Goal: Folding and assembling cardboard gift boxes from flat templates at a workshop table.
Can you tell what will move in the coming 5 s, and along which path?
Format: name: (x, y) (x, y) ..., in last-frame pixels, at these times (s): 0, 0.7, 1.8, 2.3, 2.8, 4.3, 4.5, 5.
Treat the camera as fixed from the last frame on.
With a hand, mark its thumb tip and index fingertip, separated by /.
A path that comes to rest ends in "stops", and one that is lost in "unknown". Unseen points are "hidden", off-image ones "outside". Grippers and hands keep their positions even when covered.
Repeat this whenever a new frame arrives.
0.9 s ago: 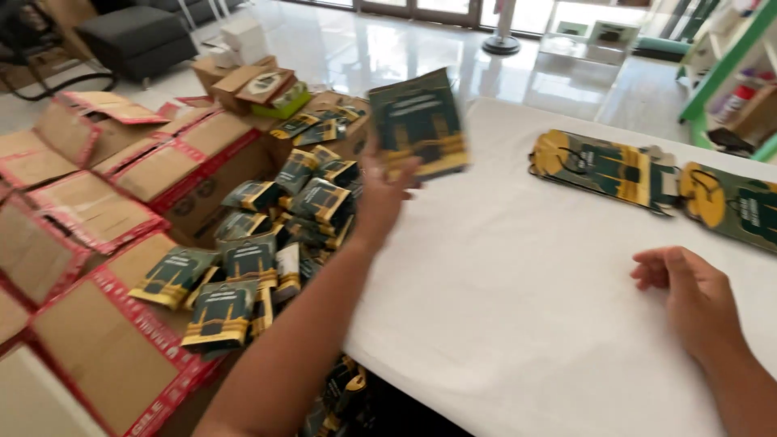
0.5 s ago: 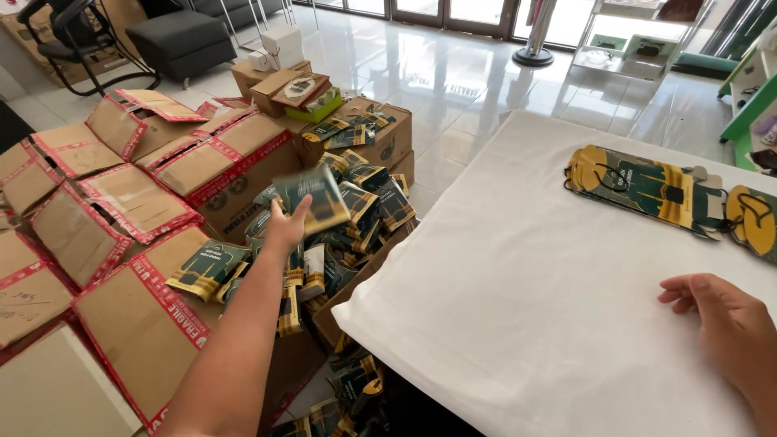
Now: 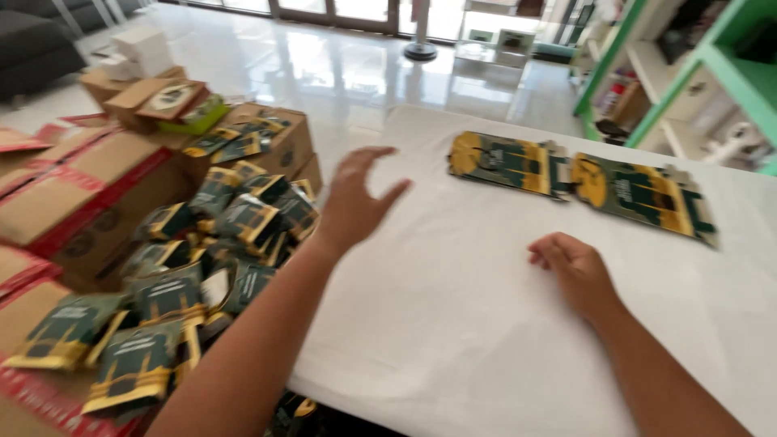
green and gold gift box template with black cord: (640, 197) (515, 156) (442, 232) (428, 219) (437, 194) (445, 210) (451, 212) (432, 202)
left hand: (406, 182)/(394, 150) (417, 237)/(411, 217) (417, 219)/(421, 209) (404, 203)/(404, 198) (412, 200)/(413, 188) (442, 229)/(415, 170) (464, 256)/(422, 174) (452, 244)/(387, 170)
right hand: (544, 241)/(531, 253) (494, 186)/(502, 150) (478, 204)/(467, 200) (460, 224)/(452, 192) (471, 207)/(454, 197) (471, 212)/(466, 171) (471, 233)/(444, 183) (468, 231)/(507, 174)

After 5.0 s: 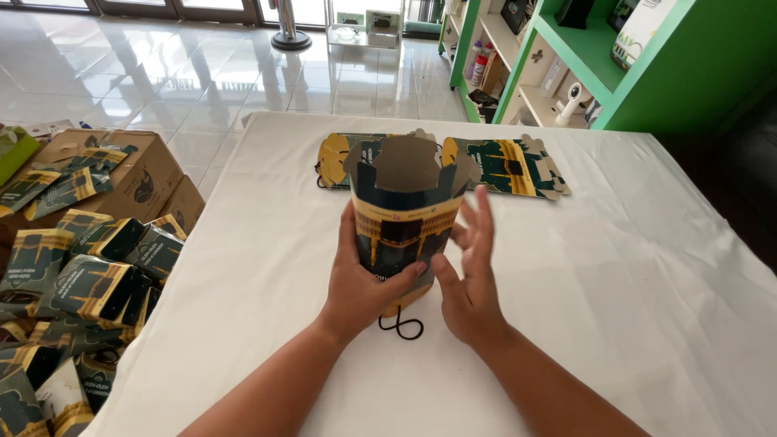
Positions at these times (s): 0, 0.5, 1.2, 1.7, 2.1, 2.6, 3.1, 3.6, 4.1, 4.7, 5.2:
green and gold gift box template with black cord: (404, 228) (409, 227) (420, 239) (424, 244) (421, 233) (429, 238) (432, 236) (428, 235) (421, 231) (431, 233) (415, 230)
left hand: (428, 271)/(360, 190) (426, 271)/(334, 183) (383, 237)/(398, 226) (389, 244)/(401, 224) (432, 284)/(443, 244) (417, 277)/(411, 230) (417, 273)/(420, 267) (414, 275)/(418, 257) (398, 262)/(378, 207) (431, 288)/(435, 268) (426, 285)/(424, 258)
right hand: (442, 260)/(485, 196) (440, 234)/(437, 191) (458, 242)/(453, 226) (480, 251)/(467, 236) (440, 275)/(469, 249) (439, 269)/(440, 244) (439, 274)/(432, 260) (450, 283)/(453, 250) (465, 244)/(464, 226) (440, 283)/(435, 260) (431, 275)/(434, 262)

